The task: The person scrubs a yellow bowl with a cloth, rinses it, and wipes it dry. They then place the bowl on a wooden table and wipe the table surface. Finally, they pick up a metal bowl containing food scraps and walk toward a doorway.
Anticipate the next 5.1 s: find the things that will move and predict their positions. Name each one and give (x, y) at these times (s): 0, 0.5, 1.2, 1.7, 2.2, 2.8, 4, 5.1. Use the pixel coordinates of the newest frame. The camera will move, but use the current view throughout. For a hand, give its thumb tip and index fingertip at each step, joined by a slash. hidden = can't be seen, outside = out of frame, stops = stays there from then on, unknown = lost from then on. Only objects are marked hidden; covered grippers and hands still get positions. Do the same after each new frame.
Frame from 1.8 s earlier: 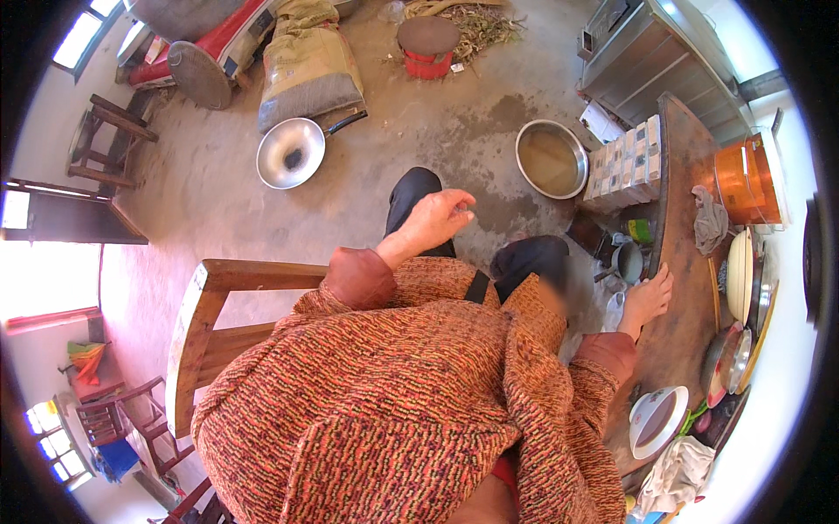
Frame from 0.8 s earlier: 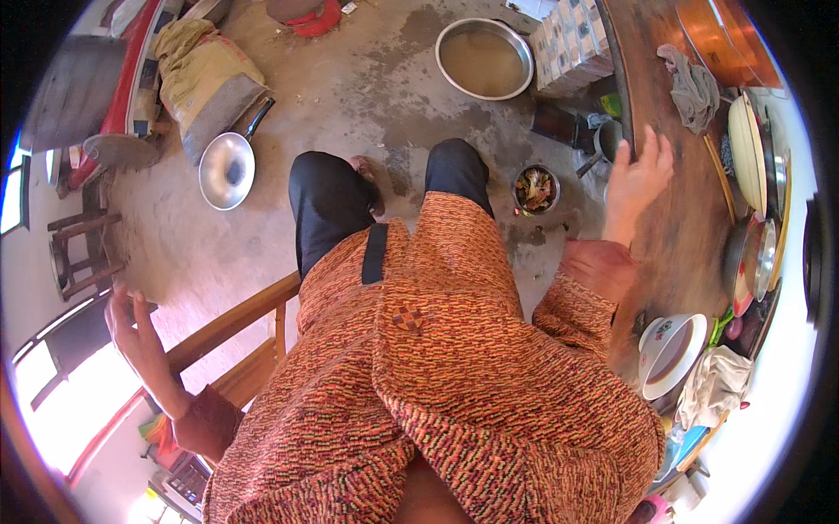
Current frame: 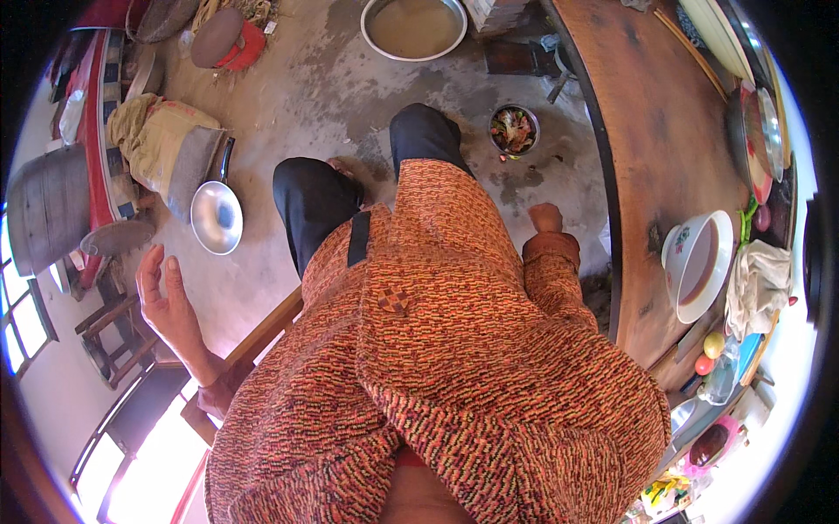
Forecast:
small metal bowl of food scraps: (514, 130) (514, 130) (514, 130) (517, 135) (484, 112) (495, 124) stops
green pepper scrap: hidden hidden hidden hidden (498, 135) (520, 166) (479, 135) (479, 135)
left hand: (169, 259)/(161, 248) (190, 205)/(179, 189) (404, 97)/(402, 87) (403, 119)/(402, 102) (398, 136)/(399, 116) (399, 148)/(400, 132) (394, 147)/(396, 130) (393, 140)/(394, 124)
right hand: (532, 210)/(535, 214) (538, 195)/(540, 196) (527, 148)/(526, 150) (501, 132)/(514, 139) (457, 115)/(465, 114) (517, 179)/(531, 165) (509, 166)/(512, 161) (518, 120)/(522, 123)

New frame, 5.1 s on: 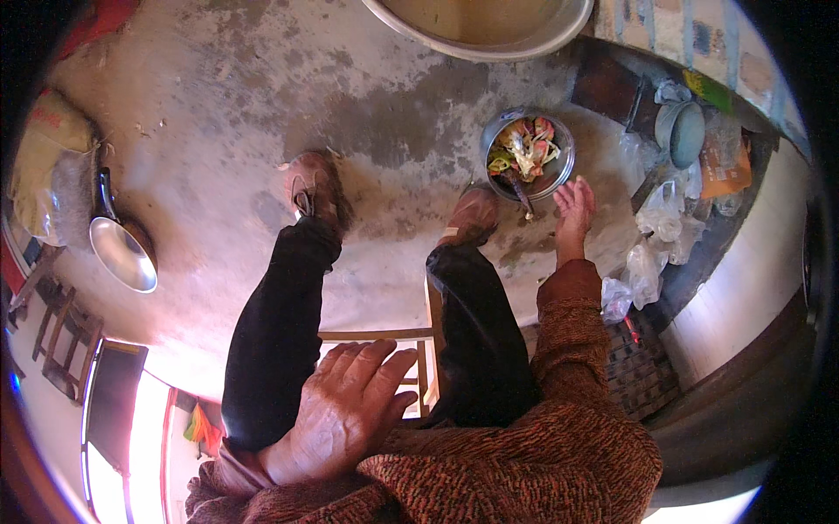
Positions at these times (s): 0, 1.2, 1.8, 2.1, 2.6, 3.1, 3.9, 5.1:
small metal bowl of food scraps: (527, 153) (485, 181) (419, 151) hidden hidden hidden hidden (143, 475)
green pepper scrap: (499, 161) (454, 200) (357, 209) (28, 176) hidden hidden hidden (147, 467)
light orange wooden chair: (393, 338) (393, 338) (393, 338) (393, 338) (393, 338) (361, 417) (365, 421) (380, 423)
left hand: (404, 396)/(409, 355) (357, 312)/(352, 290) (133, 495)/(118, 487) (162, 506)/(152, 499) outside outside outside outside
right hand: (572, 183)/(573, 182) (501, 232)/(505, 216) (487, 327)/(485, 273) unknown

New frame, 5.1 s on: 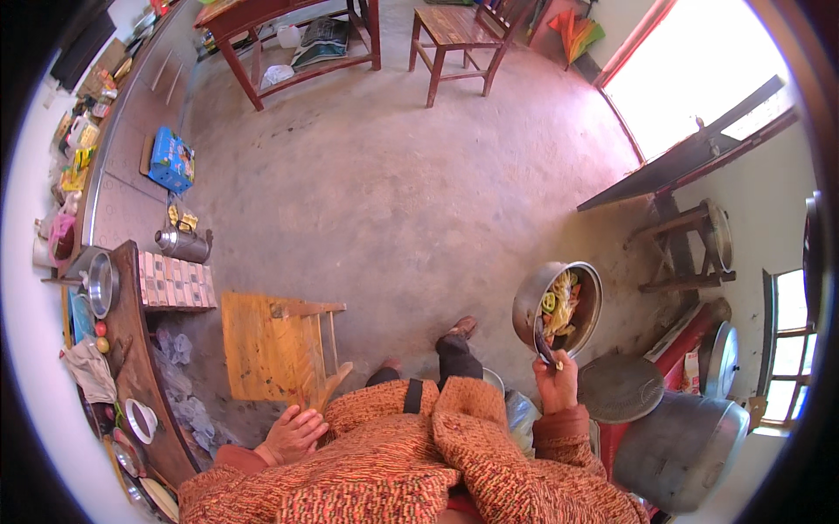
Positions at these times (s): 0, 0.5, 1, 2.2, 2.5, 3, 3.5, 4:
small metal bowl of food scraps: (558, 309) (577, 208) (589, 160) (617, 93) (632, 103) (644, 97) (662, 108) (674, 115)
green pepper scrap: (548, 303) (558, 201) (574, 155) (608, 89) (625, 98) (637, 91) (657, 104) (669, 109)
left hand: (314, 439)/(324, 426) (308, 430)/(305, 419) (347, 273)/(343, 267) (425, 146)/(419, 150) (534, 67)/(532, 66) (519, 57)/(515, 59) (574, 57)/(572, 58) (655, 77)/(657, 79)
right hand: (554, 351)/(552, 346) (584, 242)/(580, 235) (600, 185)/(596, 181) (620, 104)/(620, 103) (633, 111)/(631, 110) (641, 100)/(642, 102) (657, 104)/(657, 108) (670, 111)/(671, 114)

